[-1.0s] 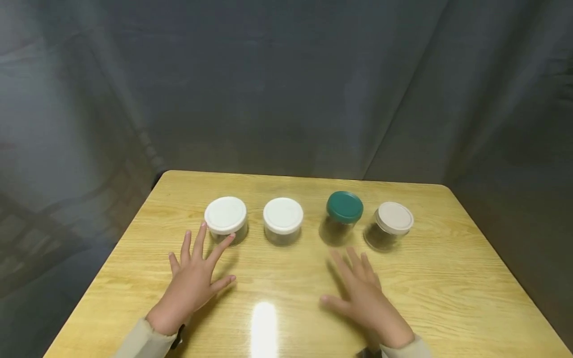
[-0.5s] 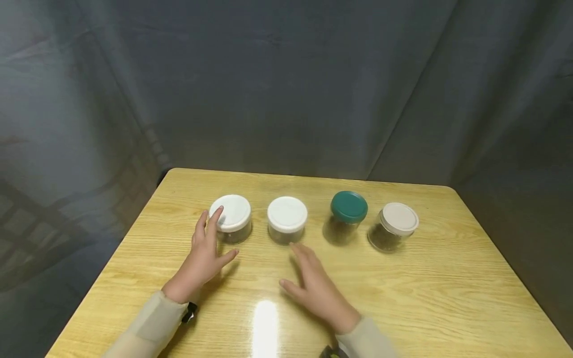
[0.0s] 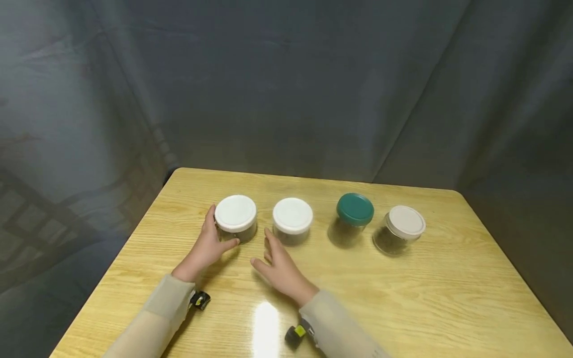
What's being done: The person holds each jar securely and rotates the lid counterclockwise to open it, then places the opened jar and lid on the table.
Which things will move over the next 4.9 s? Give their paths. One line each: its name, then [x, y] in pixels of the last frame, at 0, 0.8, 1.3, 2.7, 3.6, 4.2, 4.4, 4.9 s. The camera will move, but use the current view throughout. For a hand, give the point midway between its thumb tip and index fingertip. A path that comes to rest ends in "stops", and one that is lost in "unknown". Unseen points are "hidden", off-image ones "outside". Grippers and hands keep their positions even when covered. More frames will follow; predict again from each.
clear plastic jar with dark contents: [240, 232] [241, 235] [243, 247] [280, 290] stops
white screw lid: [235, 213] [238, 215] [241, 228] [281, 268] stops
left hand: [225, 224] [229, 228] [232, 239] [269, 276] [272, 266] [272, 269] [276, 268] [269, 269]
right hand: [262, 243] [254, 230] [255, 243] [293, 280] stops

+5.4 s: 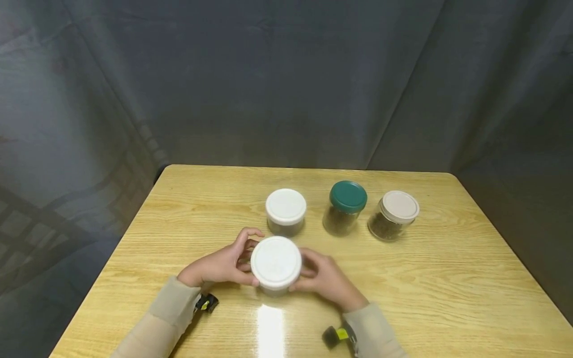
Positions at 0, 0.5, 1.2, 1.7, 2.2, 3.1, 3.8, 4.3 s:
clear plastic jar with dark contents: [277, 282] [276, 283] [276, 283] [275, 282] [274, 283] [274, 284] [266, 279] [261, 274]
white screw lid: [276, 262] [275, 261] [275, 262] [275, 261] [274, 260] [273, 261] [262, 256] [256, 250]
left hand: [264, 261] [272, 263] [263, 263] [271, 264] [270, 263] [280, 282] [269, 275] [263, 265]
right hand: [291, 271] [290, 272] [290, 272] [288, 273] [287, 272] [284, 272] [275, 267] [268, 262]

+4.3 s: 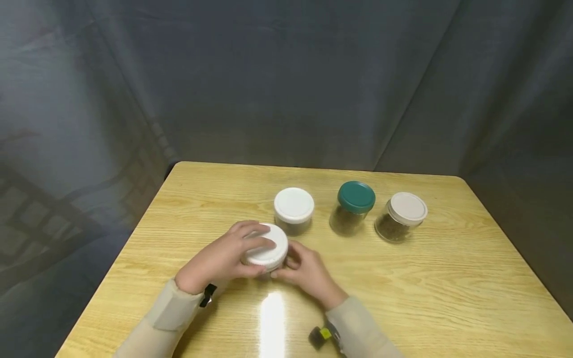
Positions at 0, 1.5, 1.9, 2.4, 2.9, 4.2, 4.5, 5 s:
clear plastic jar with dark contents: [268, 271] [251, 230] [247, 222] [244, 217] [243, 214] stops
white screw lid: [264, 247] [201, 232] [207, 242] [221, 258] [233, 260] [238, 255] stops
left hand: [270, 261] [188, 218] [198, 226] [217, 243] [229, 248] [224, 251] stops
right hand: [275, 259] [260, 235] [258, 225] [255, 220] stops

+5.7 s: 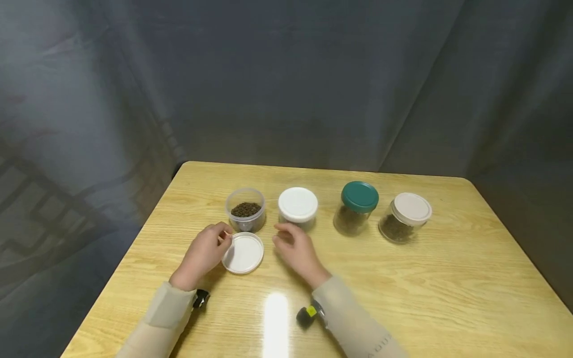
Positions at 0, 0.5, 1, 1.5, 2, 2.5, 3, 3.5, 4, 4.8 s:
clear plastic jar with dark contents: [297, 224] [297, 224] [297, 224] [298, 223] [299, 225] [302, 233] [303, 239] [306, 243] stops
white screw lid: [297, 204] [297, 204] [297, 204] [297, 204] [298, 206] [302, 213] [304, 219] [307, 224] stops
left hand: [231, 238] [273, 235] [284, 222] [289, 213] [290, 215] [293, 224] [294, 231] [296, 233] [298, 225] [292, 231]
right hand: [277, 233] [312, 232] [320, 220] [312, 216] [312, 219] [314, 227] [316, 234] [320, 237] stops

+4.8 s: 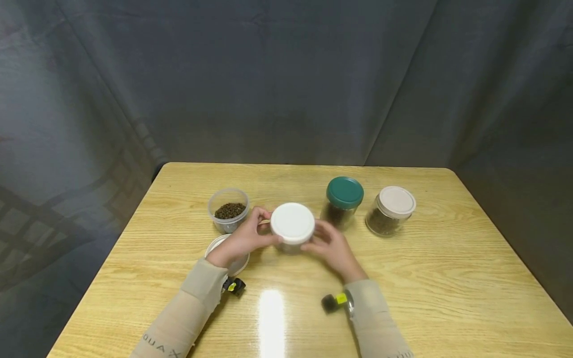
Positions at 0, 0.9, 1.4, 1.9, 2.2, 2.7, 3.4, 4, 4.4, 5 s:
left hand: [278, 231] [281, 227] [281, 223] [284, 225] [280, 227] [284, 223] [286, 224] [285, 221] [295, 237] [292, 237]

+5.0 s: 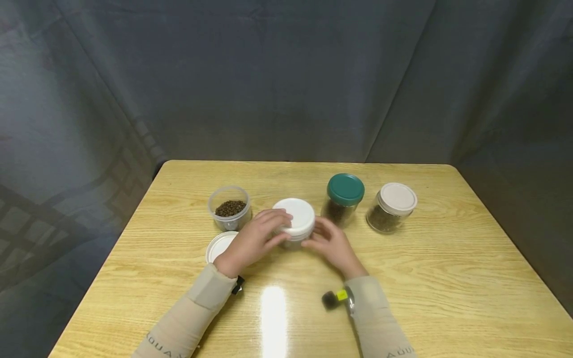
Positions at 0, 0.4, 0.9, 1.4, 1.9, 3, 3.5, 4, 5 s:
clear plastic jar with dark contents: [294, 240] [293, 234] [292, 225] [293, 222] [293, 213] [288, 205] stops
white screw lid: [294, 218] [292, 213] [287, 201] [266, 206] [262, 226] [285, 248] [288, 254] [286, 258] [282, 260]
left hand: [293, 235] [291, 226] [280, 212] [264, 198] [258, 209] [274, 232] [277, 236] [272, 247] [273, 245]
right hand: [308, 232] [308, 232] [308, 232] [309, 229] [306, 221] [301, 210] stops

